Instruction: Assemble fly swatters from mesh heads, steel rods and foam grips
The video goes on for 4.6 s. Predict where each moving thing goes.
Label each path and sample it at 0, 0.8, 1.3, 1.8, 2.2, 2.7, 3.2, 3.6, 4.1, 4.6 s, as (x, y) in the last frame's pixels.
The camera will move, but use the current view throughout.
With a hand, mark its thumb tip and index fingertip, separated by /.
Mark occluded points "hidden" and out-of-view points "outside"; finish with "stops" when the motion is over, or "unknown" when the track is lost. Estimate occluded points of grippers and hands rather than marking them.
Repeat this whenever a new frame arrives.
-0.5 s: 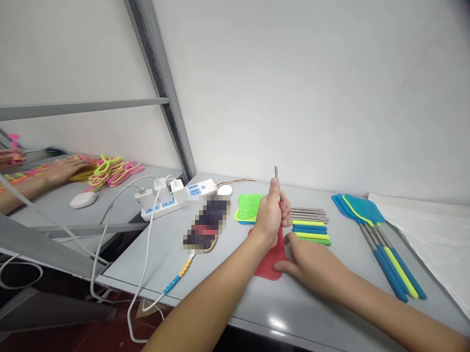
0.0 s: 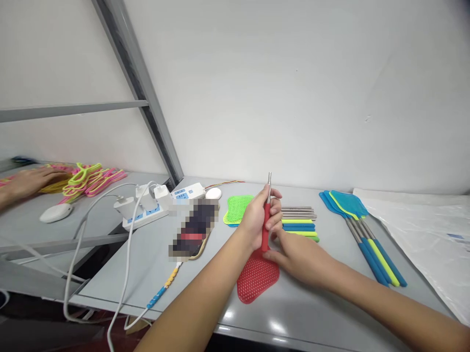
red foam grip: (266, 227) (277, 244) (275, 242) (274, 241) (273, 240) (289, 282) (293, 274) (296, 267) (297, 270) (297, 272)
telescopic steel rod: (269, 189) (292, 203) (354, 289) (330, 254) (317, 233) (357, 294) (322, 232) (323, 228) (325, 232) (326, 236)
red mesh swatter head: (257, 275) (346, 202) (347, 191) (344, 195) (340, 197) (377, 191) (361, 199) (352, 203) (352, 204) (356, 203)
green foam grip: (305, 239) (305, 239) (326, 305) (320, 263) (315, 234) stops
left hand: (271, 184)/(281, 196) (291, 200)/(301, 214) (345, 327)/(331, 299) unknown
right hand: (265, 256)/(273, 246) (350, 200)/(340, 202) (356, 194)/(361, 214) (351, 199)/(354, 217) (348, 202)/(348, 216) (359, 201)/(354, 210) (351, 206)/(350, 222) (343, 210)/(344, 231) (340, 215)/(351, 243) (341, 218)/(357, 251)

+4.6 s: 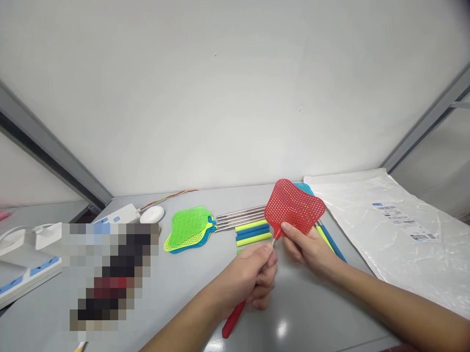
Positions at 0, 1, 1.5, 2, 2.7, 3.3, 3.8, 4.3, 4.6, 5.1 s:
red foam grip: (239, 309) (251, 287) (248, 290) (249, 289) (247, 289) (246, 288) (245, 290) (246, 291) (242, 292) hidden
telescopic steel rod: (271, 248) (276, 242) (282, 232) (290, 225) (297, 211) (299, 207) (298, 203) (310, 200) (317, 201) (330, 196)
red mesh swatter head: (294, 206) (301, 202) (315, 184) (331, 170) (341, 155) (344, 148) (343, 139) (369, 125) (392, 121) (463, 118)
left hand: (270, 243)/(271, 266) (272, 243)/(272, 264) (270, 247)/(270, 268) (270, 245)/(270, 267) (270, 244)/(269, 267) (268, 246)/(267, 267) (268, 247)/(266, 268) (272, 248)/(266, 271) (270, 251)/(263, 275) (248, 250)/(234, 271)
right hand: (284, 224)/(302, 256) (286, 216)/(291, 232) (298, 203)/(292, 213) (305, 194)/(297, 206) (306, 195)/(296, 205) (290, 212)/(281, 225) (295, 210)/(283, 218) (316, 189)/(304, 198) (299, 212)/(291, 225) (328, 192)/(312, 204)

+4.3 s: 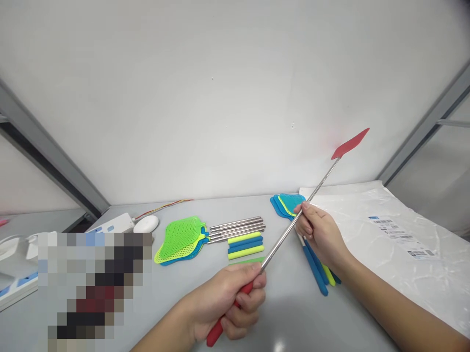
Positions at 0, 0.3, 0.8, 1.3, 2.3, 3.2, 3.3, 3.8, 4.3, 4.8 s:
red foam grip: (231, 310) (227, 311) hidden hidden hidden (125, 304) (120, 308) (40, 317) outside outside
telescopic steel rod: (300, 214) (306, 216) (317, 211) (331, 246) (335, 246) (300, 234) (303, 233) (272, 248) (265, 257) (276, 259)
red mesh swatter head: (350, 144) (370, 141) (430, 143) hidden hidden (434, 153) (438, 165) (459, 216) (433, 231) hidden
left hand: (261, 263)/(254, 288) (258, 267)/(250, 293) (236, 265)/(222, 288) (236, 280)/(223, 306) (246, 286)/(235, 304) (159, 292)/(162, 311) (123, 294)/(138, 298) outside/(27, 313) outside outside
right hand: (305, 203)/(295, 212) (289, 227)/(281, 239) (316, 207)/(302, 218) (290, 256)/(272, 263) (276, 263)/(273, 269) (292, 233)/(286, 240) (295, 229)/(287, 236) (286, 237)/(276, 243) (280, 241)/(279, 250) (297, 223)/(299, 243)

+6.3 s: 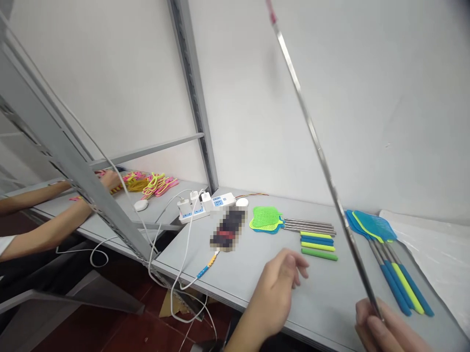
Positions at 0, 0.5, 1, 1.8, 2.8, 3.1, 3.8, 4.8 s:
telescopic steel rod: hidden (283, 210) (298, 205) (300, 226) (293, 253) (288, 270) (332, 294) (345, 303)
red mesh swatter head: hidden (219, 106) (245, 101) (242, 136) (229, 174) (220, 197) (272, 228) (295, 250)
left hand: (292, 256)/(312, 270) (293, 219)/(307, 234) (344, 264)/(370, 286) (344, 278)/(364, 290) (284, 241)/(305, 242) (240, 221)/(254, 225) (304, 259)/(320, 265) (293, 249)/(292, 240)

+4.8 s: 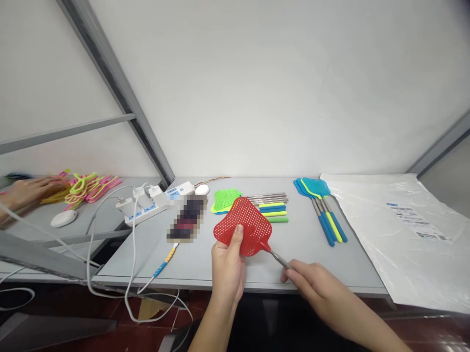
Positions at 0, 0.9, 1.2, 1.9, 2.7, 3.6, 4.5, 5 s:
telescopic steel rod: (280, 259) (332, 200) (327, 201) (325, 204) stops
red mesh swatter head: (243, 227) (317, 182) (312, 185) stops
green mesh swatter head: (226, 198) (226, 198) (226, 198) (226, 196) (228, 200) (228, 201) (223, 204) (218, 210)
telescopic steel rod: hidden hidden hidden hidden (262, 194) (260, 193) (265, 178) (273, 219)
left hand: (239, 226)/(241, 218) (276, 195)/(278, 195) (280, 200)/(284, 200) (236, 200)/(240, 199) (243, 197)/(235, 183) (239, 191)/(236, 187) (228, 202)/(228, 193) (218, 225)/(226, 203)
right hand: (288, 270)/(287, 287) (338, 211)/(338, 219) (334, 208)/(333, 218) (318, 227)/(329, 223) (277, 223)/(277, 221) (269, 193)/(267, 197) (266, 178)/(265, 180) (272, 222)/(271, 220)

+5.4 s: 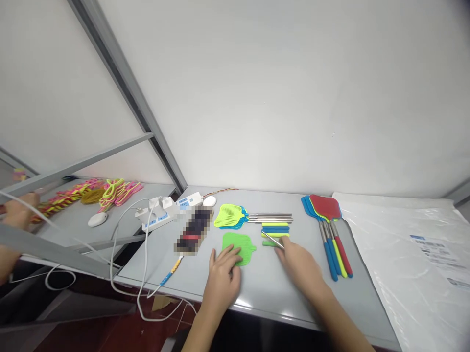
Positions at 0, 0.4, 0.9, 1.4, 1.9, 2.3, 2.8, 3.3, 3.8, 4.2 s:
green foam grip: (273, 243) (266, 248) (271, 256) (276, 269) (275, 266) (275, 269) (276, 266) (272, 265) (277, 265) (273, 264)
telescopic steel rod: (275, 242) (271, 247) (309, 253) (303, 238) (307, 231) (300, 232) (297, 230) (285, 240) (289, 240) hidden
left hand: (233, 268)/(245, 263) (246, 261)/(250, 251) (269, 256)/(277, 258) (281, 266)/(287, 271) (282, 265)/(278, 275) (282, 267)/(282, 275) (282, 267)/(286, 271) (278, 262)/(281, 269) (282, 265)/(288, 266) (278, 262)/(285, 269)
right hand: (280, 248)/(281, 248) (272, 254)/(271, 256) (294, 243)/(287, 241) (298, 227)/(287, 231) (296, 223)/(286, 229) (289, 225)/(280, 233) (284, 227)/(276, 236) (273, 237)/(268, 229) (288, 218)/(282, 235) (282, 216)/(279, 237)

